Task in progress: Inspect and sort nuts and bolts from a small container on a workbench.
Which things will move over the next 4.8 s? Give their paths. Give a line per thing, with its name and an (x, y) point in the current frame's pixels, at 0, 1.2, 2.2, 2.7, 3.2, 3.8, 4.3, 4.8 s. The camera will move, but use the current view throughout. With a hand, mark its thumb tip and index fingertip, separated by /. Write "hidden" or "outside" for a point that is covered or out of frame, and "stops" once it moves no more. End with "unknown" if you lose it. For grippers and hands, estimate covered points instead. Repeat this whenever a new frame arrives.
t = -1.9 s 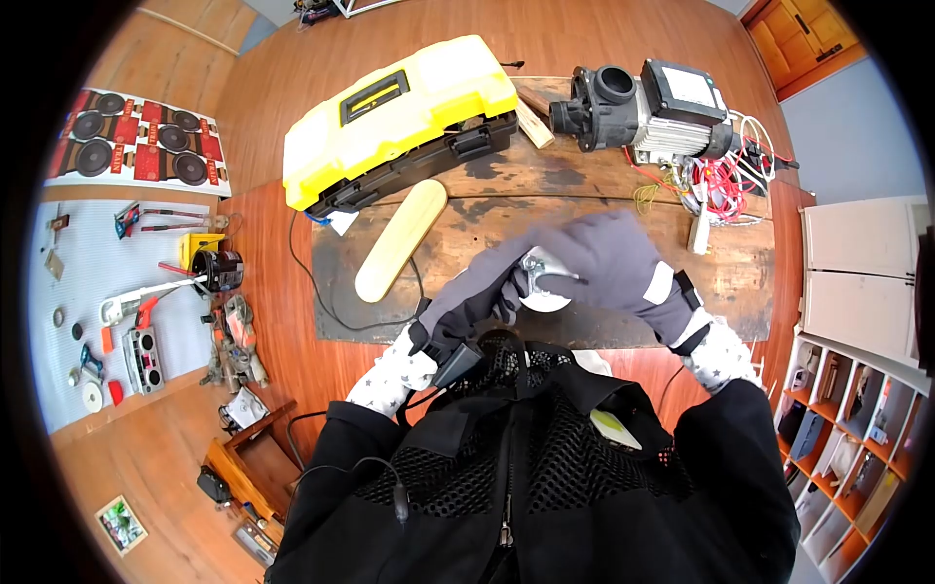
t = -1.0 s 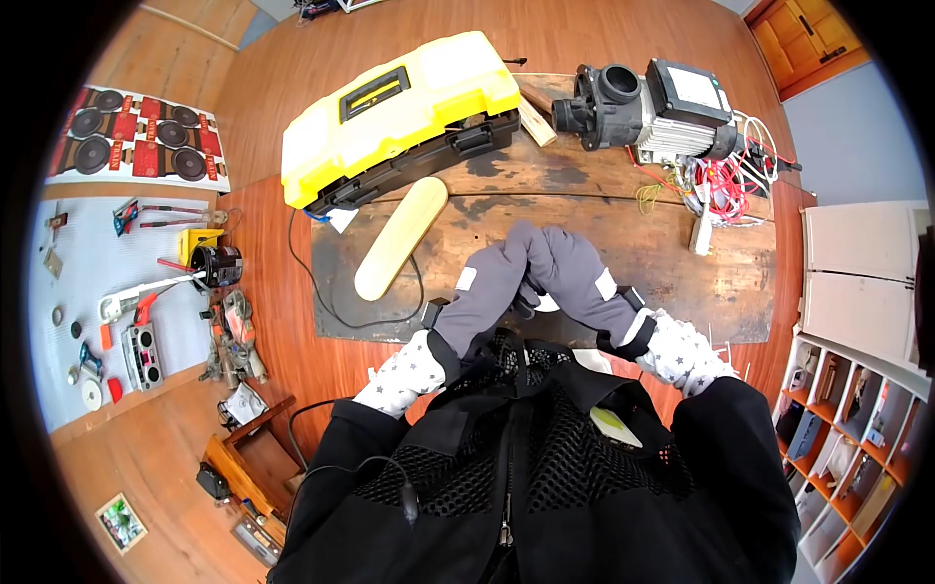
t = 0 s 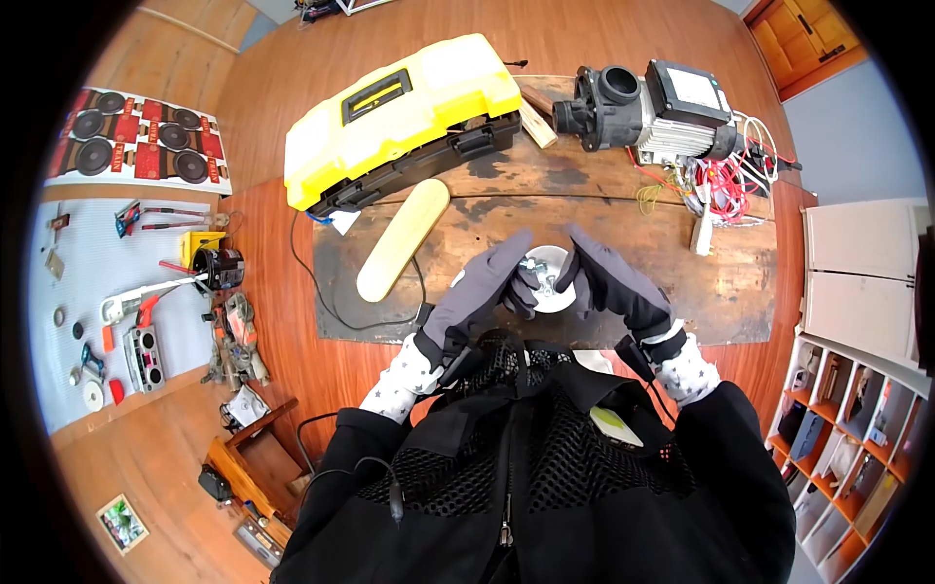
silver bolt: (532, 264) (551, 276) (550, 287) (550, 292) (551, 292) (553, 293) hidden hidden
left hand: (522, 234)/(531, 269) (567, 284)/(563, 268) (549, 294)/(542, 277) (544, 290)/(538, 282) (544, 291)/(536, 283) (545, 291)/(542, 278) stops
right hand: (573, 229)/(565, 284) (560, 254)/(549, 291) (553, 268)/(543, 286) (558, 269)/(545, 284) (550, 279)/(548, 288) (557, 269)/(542, 286) (554, 274)/(542, 280) (558, 271)/(546, 279)

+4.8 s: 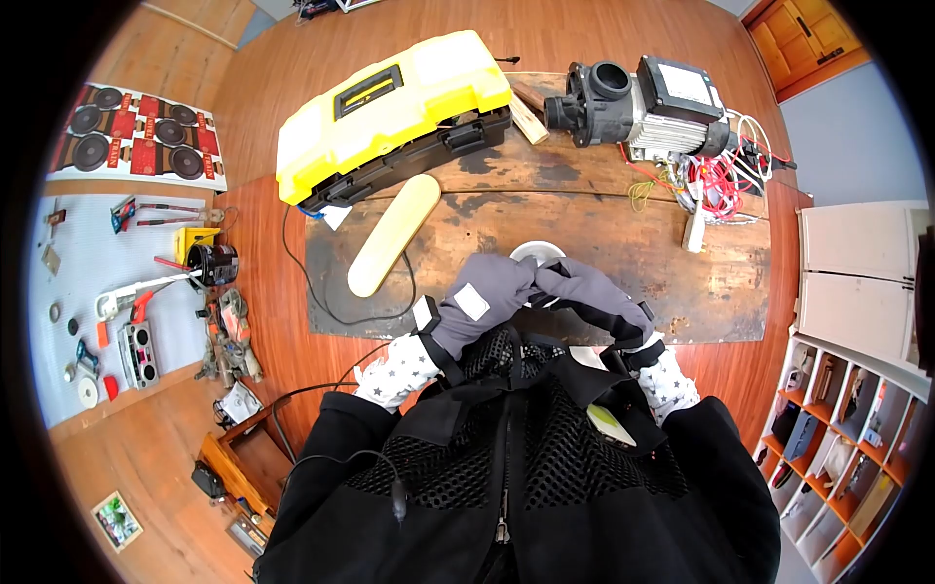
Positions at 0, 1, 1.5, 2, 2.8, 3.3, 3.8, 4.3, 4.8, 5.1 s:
small white bowl of nuts and bolts: (536, 273) (536, 273) (536, 273) (536, 273) (536, 273) (536, 273) (536, 273) (536, 273) (536, 265) (543, 252)
left hand: (535, 281)/(526, 270) (538, 279)/(523, 271) (536, 278)/(524, 270) (536, 279)/(527, 274) (538, 280)/(524, 272) (537, 284)/(525, 277) (539, 277)/(521, 271) (514, 260)/(498, 285) (526, 257)/(510, 279) (520, 245)/(507, 275)
right hand: (545, 265)/(534, 273) (548, 257)/(532, 270) (544, 262)/(528, 275) (549, 255)/(535, 283) (542, 265)/(535, 282) (546, 256)/(532, 282) (555, 253)/(548, 265) (581, 256)/(577, 271) (553, 263)/(553, 257) (574, 245)/(574, 219)

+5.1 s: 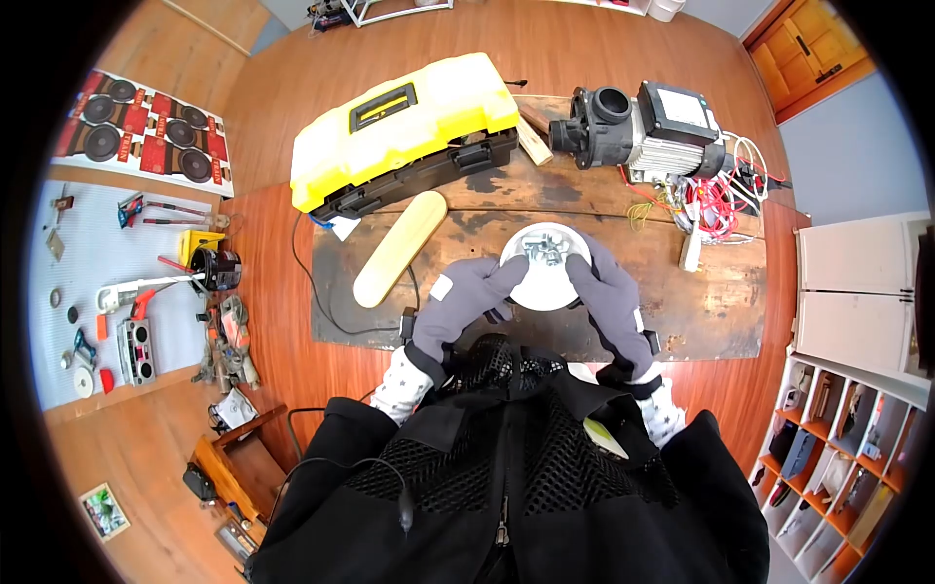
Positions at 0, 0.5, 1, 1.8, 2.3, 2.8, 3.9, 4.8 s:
small white bowl of nuts and bolts: (545, 266) (551, 261) (537, 254) (543, 256) (543, 266) (547, 252) (531, 275) (521, 289)
left hand: (524, 259)/(510, 288) (528, 250)/(517, 278) (515, 249)/(511, 274) (516, 252)/(515, 279) (525, 264)/(522, 289) (521, 258)/(514, 281) (517, 275)/(504, 283) (546, 264)/(538, 270)
right hand: (575, 261)/(575, 236) (582, 253)/(579, 233) (568, 247)/(563, 228) (577, 250)/(577, 220) (577, 260)/(570, 242) (584, 251)/(584, 216) (565, 272)/(566, 261) (562, 288)/(559, 273)

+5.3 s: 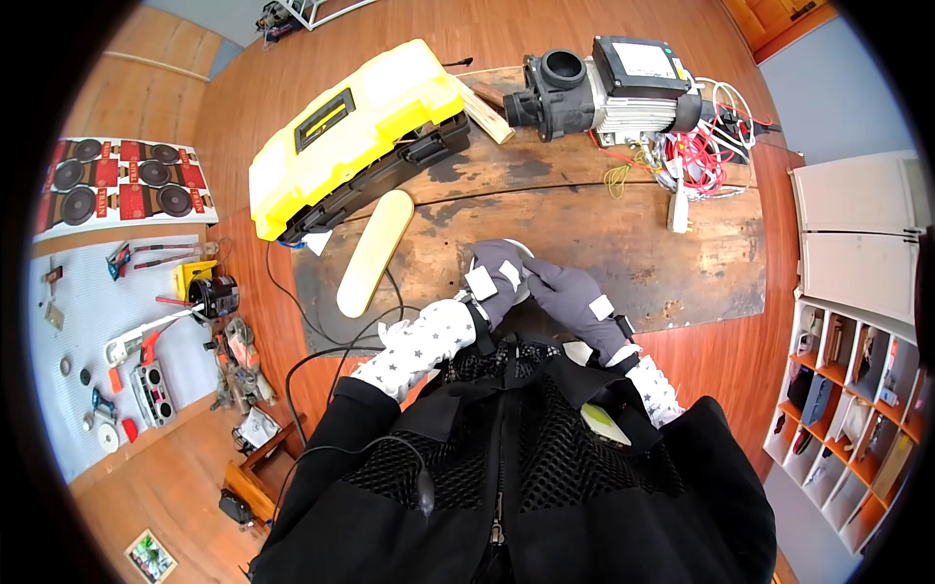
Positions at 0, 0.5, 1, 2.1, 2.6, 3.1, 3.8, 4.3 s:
left hand: (519, 261)/(509, 264) (483, 267)/(477, 264) (506, 290)/(500, 280) (442, 272)/(442, 262) (451, 272)/(451, 264) (460, 270)/(460, 268) (471, 265)/(466, 266) (479, 270)/(471, 261)
right hand: (535, 278)/(530, 261) (531, 283)/(526, 266) (529, 284)/(524, 269) (494, 289)/(492, 282) (489, 272)/(487, 267) (499, 271)/(488, 266) (504, 284)/(509, 284) (494, 316)/(512, 299)

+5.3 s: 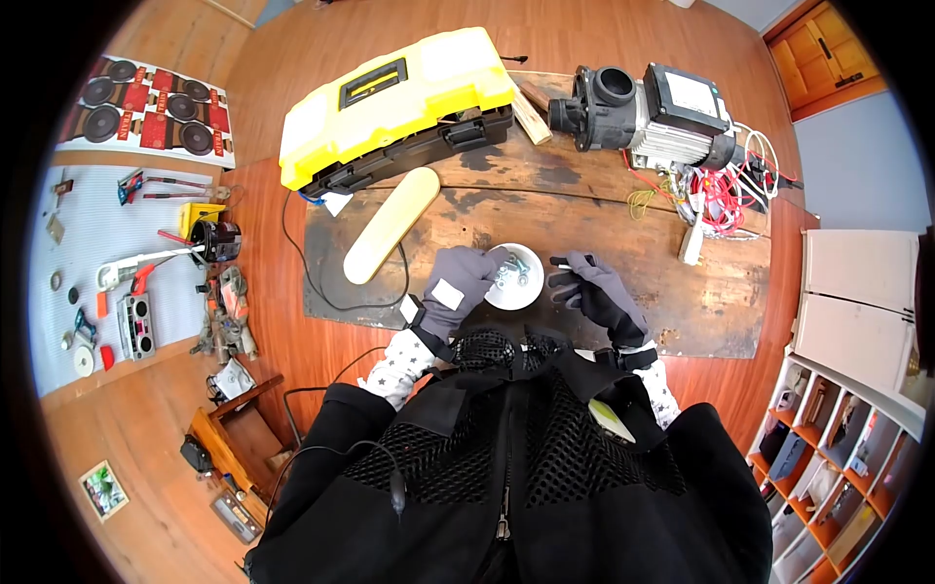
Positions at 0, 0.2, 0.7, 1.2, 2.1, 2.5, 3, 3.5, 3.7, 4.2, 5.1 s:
silver bolt: (565, 267) (578, 272) (585, 281) (584, 277) (580, 280) (574, 282) stops
left hand: (495, 267)/(501, 259) (500, 270)/(506, 267) (514, 277)/(524, 268) (495, 289)/(511, 274) (494, 299)/(509, 289) (494, 301)/(514, 286) (496, 303)/(507, 290) (499, 305)/(514, 293) (498, 305)/(514, 293) (509, 308)/(511, 300) (503, 310)/(504, 303)
right hand: (577, 250)/(556, 258) (588, 249)/(566, 266) (599, 255)/(572, 268) (590, 261)/(565, 266) (586, 260)/(561, 260) (578, 263)/(556, 263) (576, 262)/(554, 264) (575, 264)/(552, 265) (575, 263)/(552, 266) (572, 274)/(561, 255) (583, 260)/(561, 269)

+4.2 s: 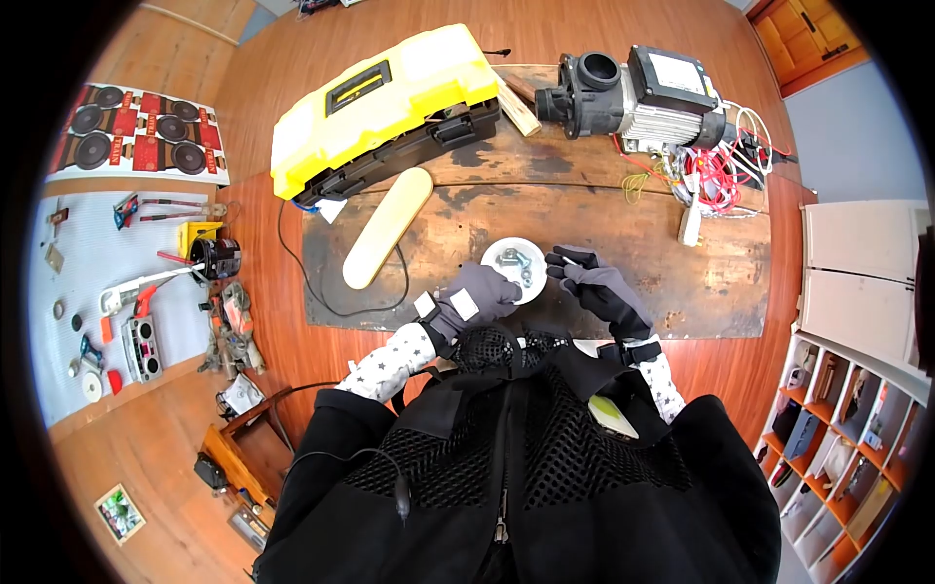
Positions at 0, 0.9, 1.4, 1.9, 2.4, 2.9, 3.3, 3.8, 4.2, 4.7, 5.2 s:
silver bolt: (570, 261) (571, 266) (587, 271) (576, 274) (544, 276) (549, 281) (547, 278) (545, 277) (541, 265) stops
silver bolt: hidden hidden hidden hidden hidden hidden (497, 257) (445, 220) (509, 251) stops
left hand: (511, 302)/(512, 293) (505, 304)/(505, 297) (509, 300)/(509, 292) (509, 301)/(520, 283) (519, 282)/(522, 267) (505, 261)/(509, 253) (508, 262)/(510, 253) (468, 229)/(470, 218) (519, 255)/(525, 242) (520, 261)/(530, 240) (524, 258)/(533, 241)
right hand: (571, 262)/(558, 245) (581, 248)/(559, 258) (588, 247)/(570, 272) (576, 249)/(560, 279) (547, 255)/(528, 277) (553, 254)/(537, 279) (551, 254)/(534, 277) (548, 252)/(530, 275) (548, 238)/(524, 252) stops

